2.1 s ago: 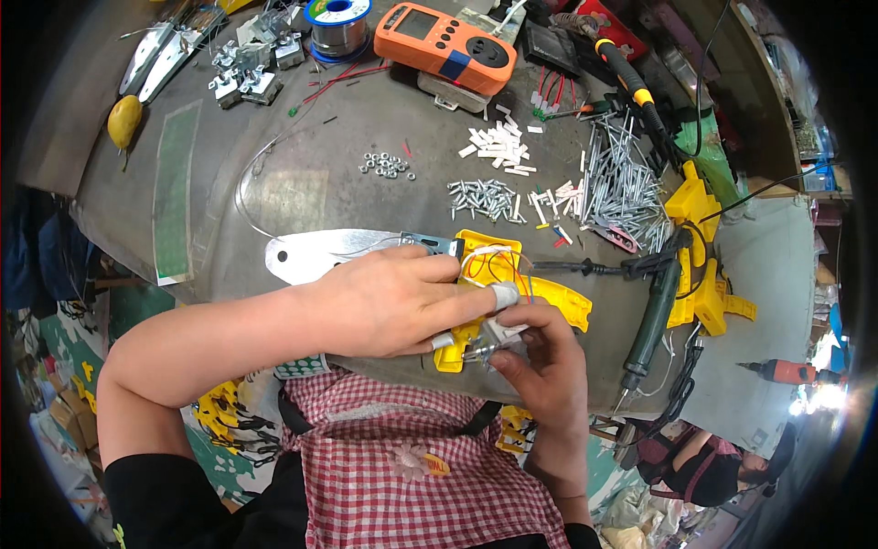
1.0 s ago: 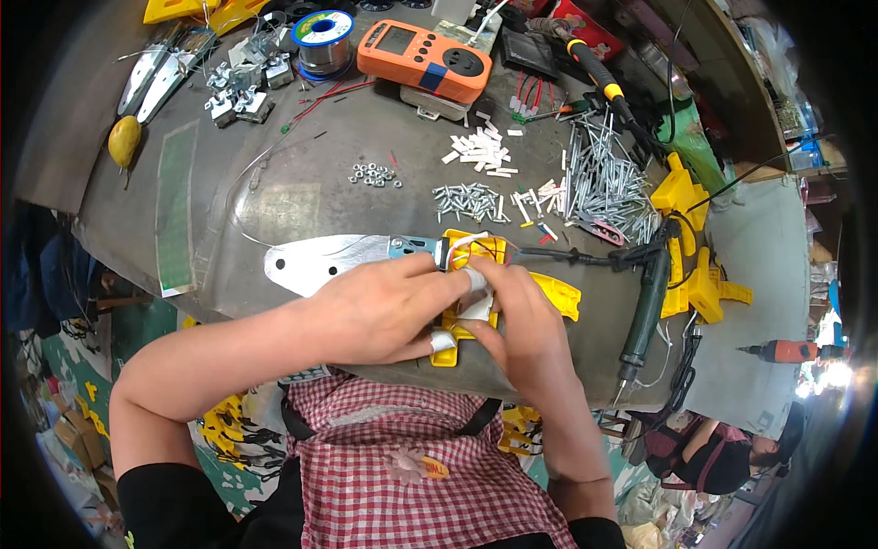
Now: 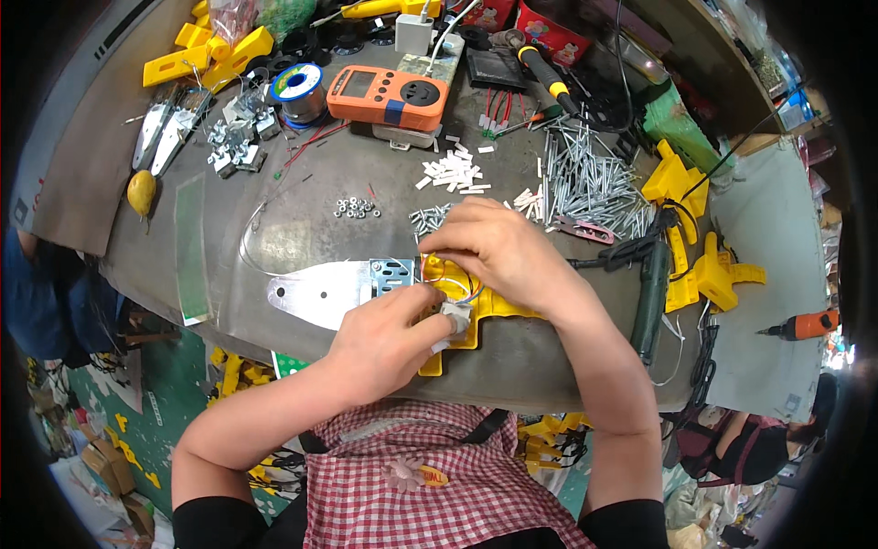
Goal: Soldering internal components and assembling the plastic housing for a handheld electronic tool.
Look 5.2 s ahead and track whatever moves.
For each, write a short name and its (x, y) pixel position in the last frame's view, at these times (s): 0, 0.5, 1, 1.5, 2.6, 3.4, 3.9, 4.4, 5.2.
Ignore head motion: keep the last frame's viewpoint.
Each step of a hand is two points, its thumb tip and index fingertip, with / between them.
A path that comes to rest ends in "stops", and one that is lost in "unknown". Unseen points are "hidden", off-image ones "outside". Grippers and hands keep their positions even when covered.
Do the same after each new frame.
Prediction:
yellow housing half with wiring: (460, 299) (463, 301) (460, 300) (468, 304) (460, 295) (464, 310) (462, 312) (474, 315) (486, 333)
metal heating plate: (336, 288) (336, 288) (336, 288) (336, 288) (336, 288) (336, 288) (324, 285) (388, 326) (323, 317)
left hand: (432, 344)/(449, 324) (430, 339)/(436, 319) (432, 331)/(438, 288) (419, 325)/(432, 303) (426, 351)/(458, 324) (437, 336)/(462, 297) (396, 340)/(418, 254) (401, 362)/(418, 266) (418, 382)/(462, 300)
right hand: (448, 258)/(434, 243) (481, 310)/(472, 282) (463, 334)/(462, 283) (476, 330)/(469, 262) (478, 278)/(475, 265) (479, 319)/(461, 272) (463, 330)/(458, 290) (475, 340)/(470, 310) (473, 374)/(474, 336)

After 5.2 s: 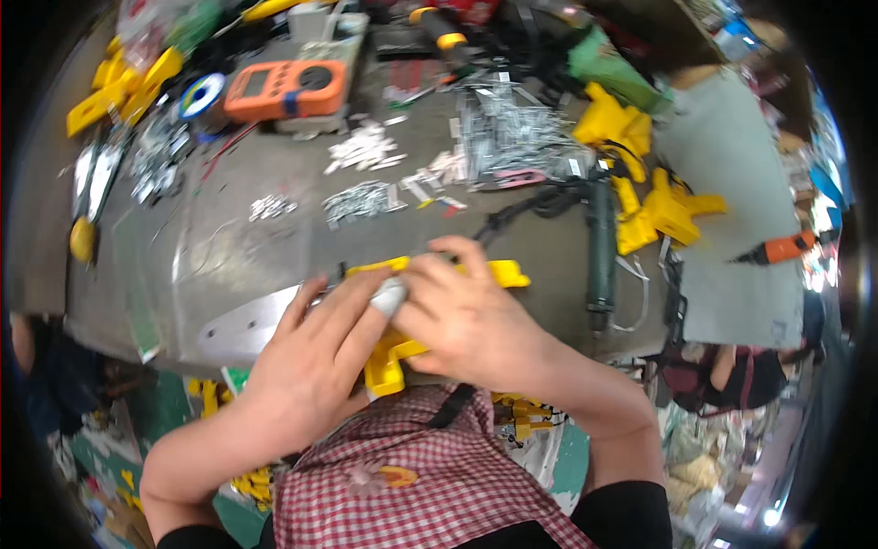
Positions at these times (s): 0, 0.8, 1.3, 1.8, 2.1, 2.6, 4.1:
yellow housing half with wiring: (418, 309) (411, 350) (401, 312) (401, 312) (400, 298) stops
metal heating plate: (261, 323) (377, 330) (304, 385) stops
dark green electric screwdriver: (601, 247) (679, 212) (609, 155) (589, 157) (588, 285) (495, 352) (514, 337)
black power cord: (553, 200) (552, 221) (518, 255) (512, 256) (557, 200) stops
left hand: (361, 371)/(382, 279) (361, 382)/(375, 321) (378, 332)/(379, 305) (380, 329)/(379, 305) (379, 306)/(378, 298) stops
right hand: (417, 353)/(406, 314) (668, 233)/(683, 218) (578, 133)/(608, 106) (564, 133)/(593, 105) (646, 326)/(667, 154) (508, 456)/(622, 203) (510, 414)/(613, 222)

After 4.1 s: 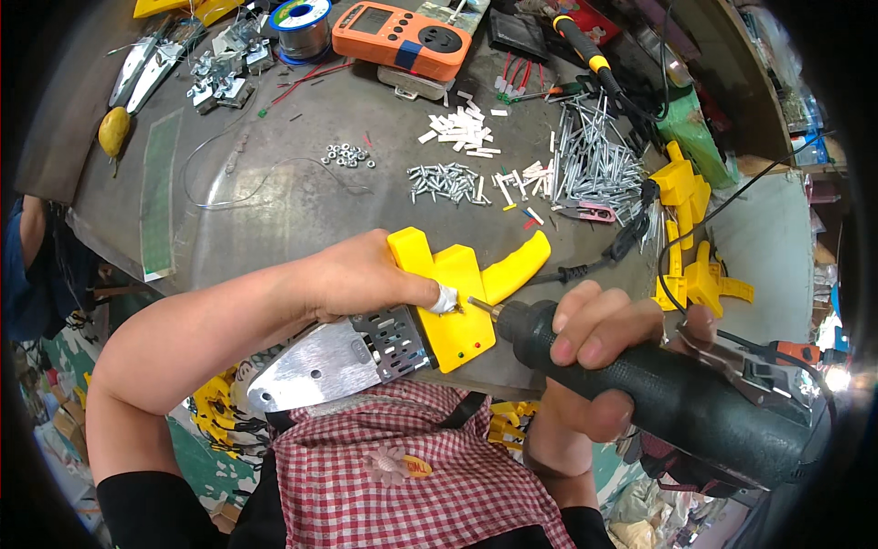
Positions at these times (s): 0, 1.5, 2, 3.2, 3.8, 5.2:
yellow housing half with wiring: (458, 291) (467, 285) (465, 288) (464, 295) (468, 311) (471, 300)
metal heating plate: (338, 361) (345, 354) (345, 353) (325, 259) (340, 271) (340, 271)
dark green electric screwdriver: (658, 384) (655, 358) (648, 337) (686, 298) (681, 324) (681, 324)
black power cord: (626, 240) (626, 240) (626, 240) (626, 240) (695, 296) (667, 320)
left hand: (447, 303)/(440, 288) (449, 290)/(437, 279) (450, 290)/(439, 285) (408, 337)/(458, 304) (453, 332)/(492, 304) (452, 348)/(481, 330)
right hand: (601, 447)/(721, 302) (682, 415)/(726, 256) (668, 393)/(708, 245) (656, 321)/(693, 308) (576, 323)/(584, 307) (543, 356)/(549, 326)

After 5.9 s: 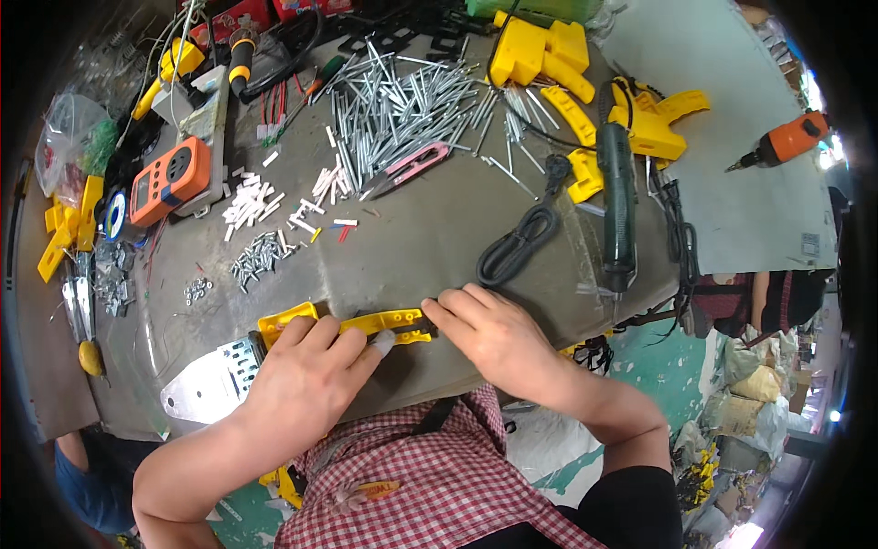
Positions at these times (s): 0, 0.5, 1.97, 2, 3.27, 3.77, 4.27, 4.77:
yellow housing half with wiring: (343, 329) (334, 354) (331, 350) (330, 352) (339, 340) (344, 341) (335, 350) (309, 408)
metal heating plate: (213, 382) (213, 382) (213, 382) (213, 382) (213, 382) (213, 382) (213, 382) (246, 411)
black power cord: (519, 247) (494, 261) (500, 254) (505, 255) (478, 273) (415, 322) (408, 243) (408, 243)
yellow housing cover: hidden hidden hidden hidden (429, 203) (468, 297) (360, 359) (298, 371)
left hand: (348, 380)/(379, 347) (307, 371)/(311, 343) (407, 406)/(411, 366) (405, 407)/(408, 367) (400, 397)/(389, 371) (400, 397)/(389, 367) (249, 301)/(247, 282) (304, 377)/(288, 309)
right hand: (451, 340)/(429, 304) (420, 340)/(394, 323) (372, 357)/(296, 317) (367, 357)/(285, 317) (508, 208)/(491, 168) (440, 329)/(431, 257) (407, 353)/(387, 304) (390, 357)/(359, 322)

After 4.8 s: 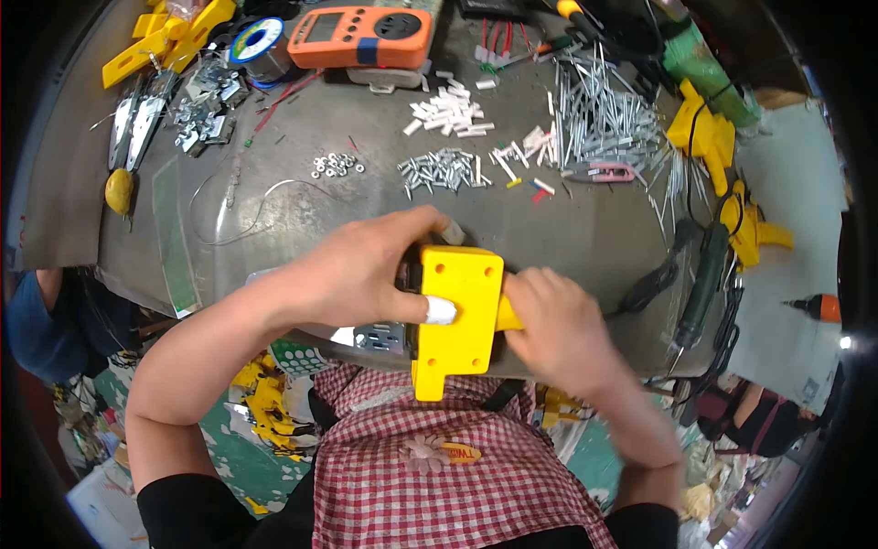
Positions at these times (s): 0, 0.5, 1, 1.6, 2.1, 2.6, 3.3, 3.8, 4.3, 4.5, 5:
metal heating plate: (354, 334) (364, 333) (360, 330) (359, 300) stops
yellow housing cover: (464, 313) (460, 302) (470, 294) stops
short silver screw: hidden hidden (499, 180) (489, 162) (474, 230) hidden hidden hidden hidden hidden hidden
short silver screw: hidden hidden hidden hidden hidden hidden (461, 178) (503, 176) (486, 339) (481, 345) (586, 299)
left hand: (444, 319)/(445, 240) (439, 300)/(422, 236) (442, 290)/(434, 230) (395, 167)/(410, 141) (423, 252)/(436, 211) (403, 276)/(432, 245) (388, 258)/(425, 230) (398, 222)/(412, 206) (398, 213)/(426, 186) (409, 194)/(434, 170) (570, 264)/(586, 229)
right hand: (512, 328)/(509, 284) (516, 303)/(522, 281) (506, 185)/(512, 177) (505, 174)/(501, 157) (493, 233)/(494, 221) (461, 358)/(455, 341) (490, 184)/(484, 175) (518, 182)/(511, 167) (508, 343)/(503, 329) (507, 338)/(507, 323) (580, 307)/(583, 294)

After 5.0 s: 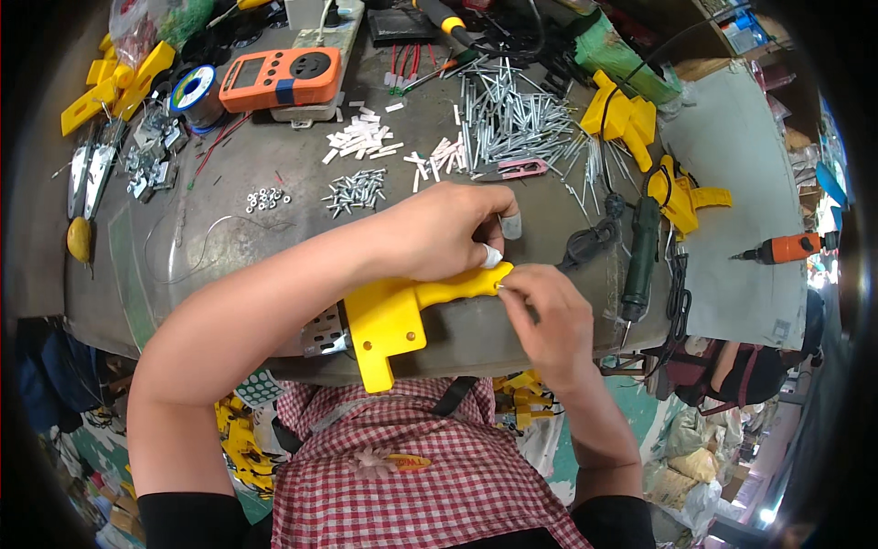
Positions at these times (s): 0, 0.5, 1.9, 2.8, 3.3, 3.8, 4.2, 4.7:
black power cord: (590, 243) (590, 243) (590, 243) (590, 243) (590, 243) (604, 239) (615, 254) (623, 258)
yellow housing cover: (398, 313) (398, 313) (398, 313) (398, 313) (398, 313) (399, 305) (421, 305) (419, 315)
long silver bolt: hidden hidden (560, 194) (434, 325) (434, 327) hidden hidden hidden
left hand: (487, 259)/(498, 225) (466, 305)/(494, 260) (478, 240)/(537, 181) (432, 226)/(466, 210) (430, 233)/(447, 223) (417, 287)/(428, 248) (419, 322)/(443, 270) (418, 332)/(446, 276)
right hand: (506, 297)/(505, 285) (569, 220)/(574, 212) (527, 244)/(532, 189) (464, 342)/(469, 328) (467, 343)/(462, 328) (518, 293)/(518, 269) (521, 306)/(516, 296) (531, 315)/(533, 303)

